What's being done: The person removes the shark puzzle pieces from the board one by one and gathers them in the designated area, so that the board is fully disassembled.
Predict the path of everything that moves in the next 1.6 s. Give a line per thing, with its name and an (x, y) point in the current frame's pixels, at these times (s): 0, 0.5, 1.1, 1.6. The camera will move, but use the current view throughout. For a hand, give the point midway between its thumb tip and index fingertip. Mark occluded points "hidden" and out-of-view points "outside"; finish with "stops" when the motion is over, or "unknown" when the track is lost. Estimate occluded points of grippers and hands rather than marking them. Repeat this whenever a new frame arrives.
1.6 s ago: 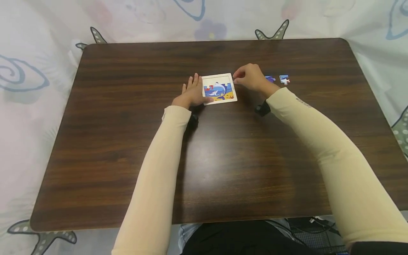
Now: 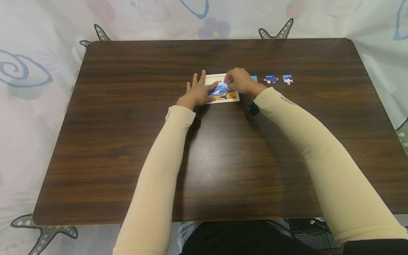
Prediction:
left hand: (213, 90) (214, 92) (216, 94) (223, 100)

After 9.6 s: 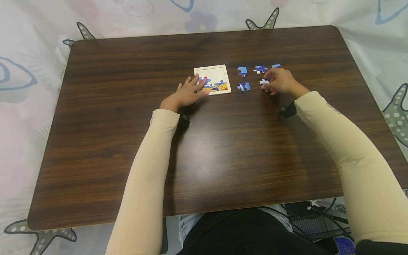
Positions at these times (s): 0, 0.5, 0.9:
right hand: (258, 84) (266, 70) (258, 62)

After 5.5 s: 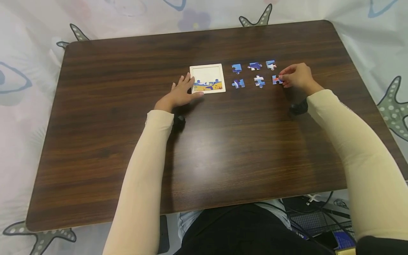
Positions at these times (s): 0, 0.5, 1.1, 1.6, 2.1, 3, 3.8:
right hand: (274, 76) (273, 79) (273, 71) (244, 68) (214, 78) (209, 84) (214, 78)

